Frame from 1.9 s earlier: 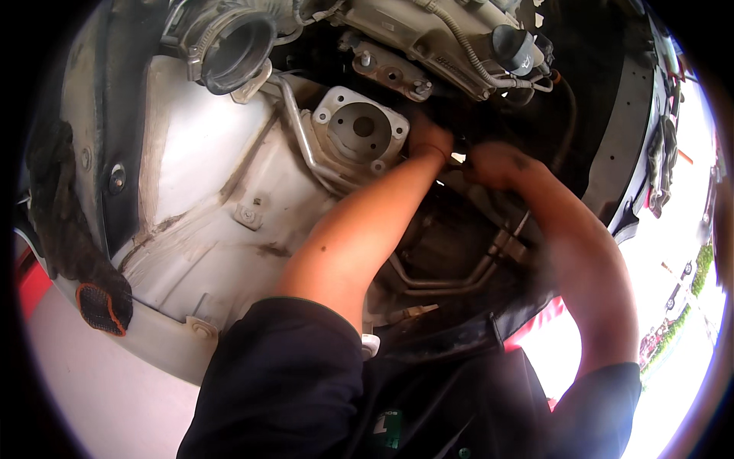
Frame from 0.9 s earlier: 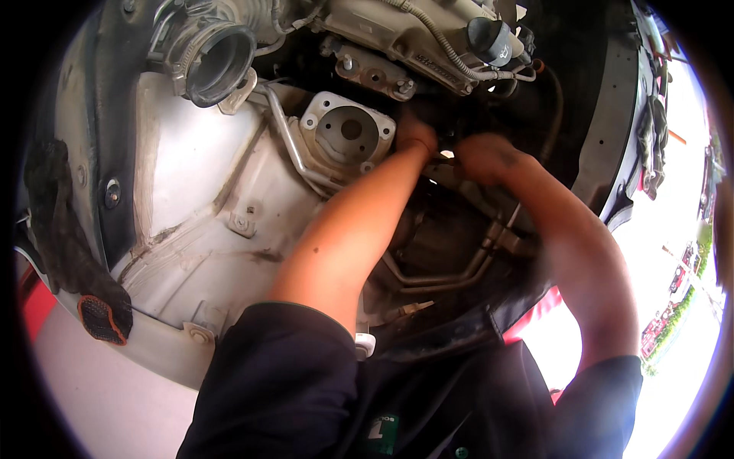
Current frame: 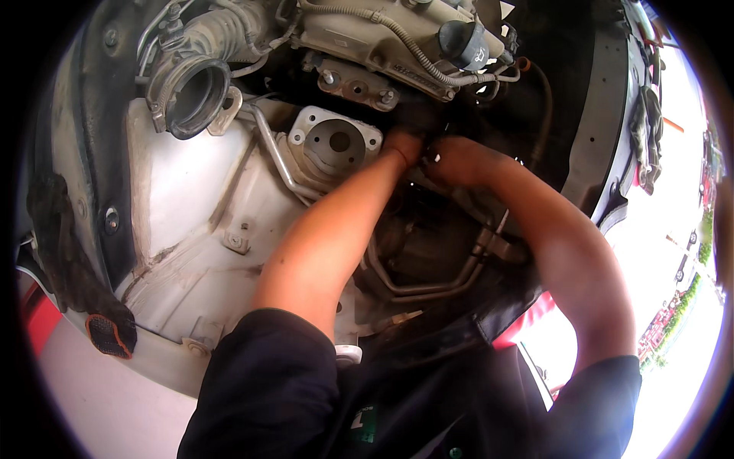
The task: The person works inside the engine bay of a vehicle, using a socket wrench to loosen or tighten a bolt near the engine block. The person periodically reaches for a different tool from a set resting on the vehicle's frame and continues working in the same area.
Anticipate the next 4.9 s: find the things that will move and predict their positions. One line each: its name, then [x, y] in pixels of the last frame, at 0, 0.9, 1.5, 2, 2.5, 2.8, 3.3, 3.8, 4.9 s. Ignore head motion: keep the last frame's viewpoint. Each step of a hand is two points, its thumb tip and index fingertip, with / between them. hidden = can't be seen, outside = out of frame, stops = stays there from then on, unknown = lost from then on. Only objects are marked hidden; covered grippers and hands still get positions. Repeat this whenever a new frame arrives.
socket wrench with red handle: [425, 161] [433, 157] hidden hidden hidden hidden hidden [428, 149] [444, 161]
left hand: [431, 141]/[426, 140] [403, 103]/[406, 123] [405, 110]/[411, 123] [395, 111]/[401, 114] [405, 107]/[412, 112] [405, 110]/[413, 115] [400, 113]/[412, 118] [399, 111]/[407, 114] [408, 111]/[420, 119]
right hand: [440, 175]/[445, 173] [440, 168]/[452, 160] [447, 165]/[459, 157] [401, 156]/[408, 150] [411, 169]/[416, 160] [419, 170]/[423, 161] [440, 163]/[440, 160] [440, 161]/[442, 157] [443, 171]/[450, 164]

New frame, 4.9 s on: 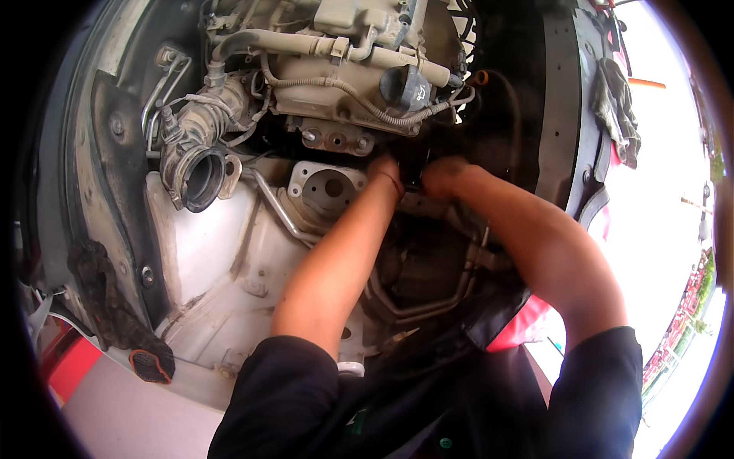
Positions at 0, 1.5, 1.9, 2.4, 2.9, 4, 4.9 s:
socket wrench with red handle: [414, 187] [399, 185] [397, 186] [398, 187] [386, 188] [406, 185] [408, 185]
left hand: [376, 144]/[390, 149] [371, 149]/[385, 154] [368, 143]/[379, 151] [368, 145]/[387, 153] [363, 146]/[379, 152] [376, 143]/[387, 155] [391, 143]/[394, 158]
right hand: [414, 197]/[421, 188] [420, 194]/[425, 187] [416, 195]/[415, 190] [418, 194]/[422, 190] [393, 197]/[400, 195] [409, 194]/[415, 187] [415, 198]/[422, 191]

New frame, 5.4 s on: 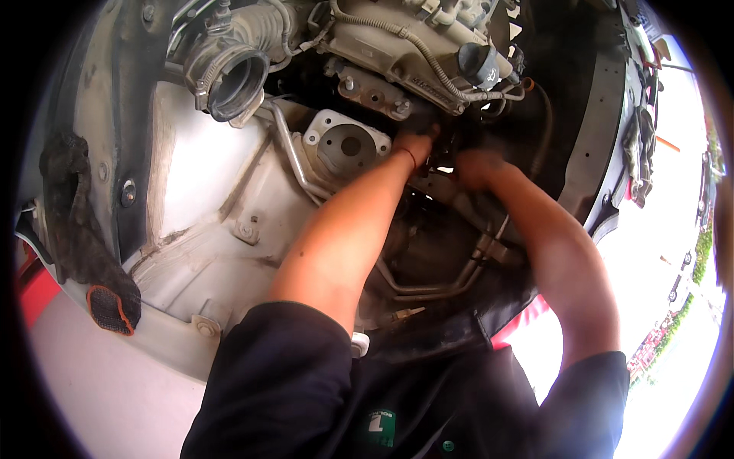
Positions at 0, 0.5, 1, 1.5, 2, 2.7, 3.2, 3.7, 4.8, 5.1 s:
socket wrench with red handle: [443, 170] [427, 170] [428, 169] [433, 170] [434, 169] [437, 168] [443, 170] [446, 169] [436, 167] [434, 168]
left hand: [437, 126]/[428, 142] [424, 120]/[417, 141] [407, 117]/[423, 129] [405, 117]/[419, 126] [406, 118]/[423, 129] [407, 116]/[424, 124] [413, 118]/[428, 127] [413, 120]/[427, 126] [403, 114]/[421, 122] [408, 119]/[419, 127]
right hand: [453, 180]/[460, 175] [429, 176]/[439, 179] [443, 179]/[451, 177] [448, 174]/[460, 175] [447, 172]/[455, 167] [447, 169]/[456, 163] [459, 176]/[465, 171] [469, 176]/[474, 176] [442, 174]/[458, 175] [457, 174]/[463, 175]

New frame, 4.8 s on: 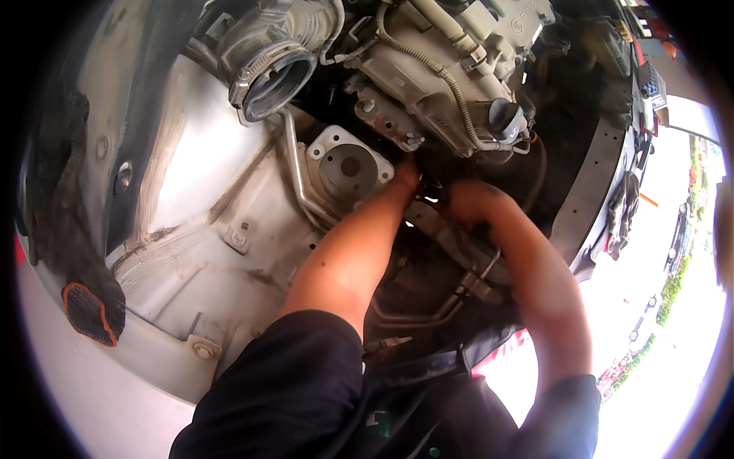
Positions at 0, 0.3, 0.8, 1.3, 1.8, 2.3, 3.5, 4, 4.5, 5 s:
socket wrench with red handle: [432, 202] [430, 202] [417, 181] [428, 193] [436, 203] [435, 203] [446, 206] [440, 206] [430, 204] [421, 201]
left hand: [408, 144]/[421, 154] [409, 148]/[417, 158] [410, 147]/[421, 157] [420, 161]/[429, 162] [414, 150]/[425, 162] [410, 149]/[423, 161] [416, 146]/[429, 158] [410, 147]/[425, 157] [410, 143]/[423, 152] [404, 143]/[419, 160]
right hand: [438, 209]/[451, 212] [451, 210]/[455, 212] [426, 196]/[432, 185] [423, 193]/[422, 189] [447, 212]/[455, 210] [443, 209]/[454, 215] [450, 214]/[462, 215] [447, 213]/[458, 212] [452, 214]/[464, 214] [433, 211]/[437, 210]

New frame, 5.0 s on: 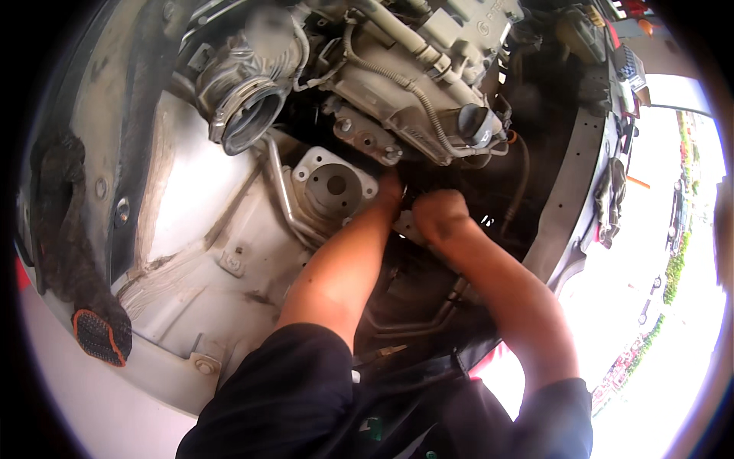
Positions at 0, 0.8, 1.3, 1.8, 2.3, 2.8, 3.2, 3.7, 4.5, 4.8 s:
socket wrench with red handle: [408, 211] [406, 201] hidden hidden hidden [424, 214] [416, 211] [445, 220] [417, 211] [416, 212]
left hand: [388, 156]/[405, 171] [385, 160]/[399, 162] [406, 168]/[414, 162] [394, 168]/[401, 167] [398, 170]/[404, 171] [404, 167]/[407, 170] [409, 168]/[411, 174] [436, 170]/[427, 190] [400, 176]/[398, 180] [391, 163]/[413, 175]
right hand: [421, 220]/[425, 218] [416, 216]/[417, 209] [411, 202]/[415, 196] [410, 204]/[413, 196] [427, 209]/[430, 207] [435, 219]/[443, 215] [424, 217]/[429, 214] [456, 229]/[462, 227] [426, 215]/[428, 212] [428, 223]/[424, 221]

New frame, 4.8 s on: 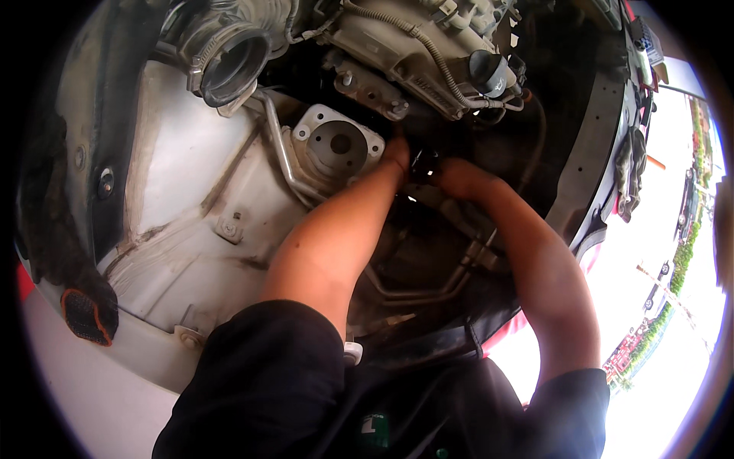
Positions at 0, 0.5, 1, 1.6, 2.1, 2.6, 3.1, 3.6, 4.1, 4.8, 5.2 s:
left hand: [396, 121]/[420, 134] [406, 130]/[402, 135] [406, 132]/[402, 133] [410, 135]/[409, 133] [419, 136]/[421, 131] [389, 125]/[393, 139] [414, 142]/[401, 140] [407, 135]/[405, 136] [393, 127]/[405, 138] [395, 131]/[398, 145] [392, 128]/[397, 142]
right hand: [437, 183]/[432, 181] [431, 179]/[438, 173] [429, 177]/[441, 178] [430, 175]/[442, 178] [440, 181]/[449, 181] [423, 170]/[432, 169] [430, 171]/[439, 169] [420, 171]/[429, 164] [430, 175]/[438, 173] [421, 172]/[427, 171] [426, 184]/[427, 184]

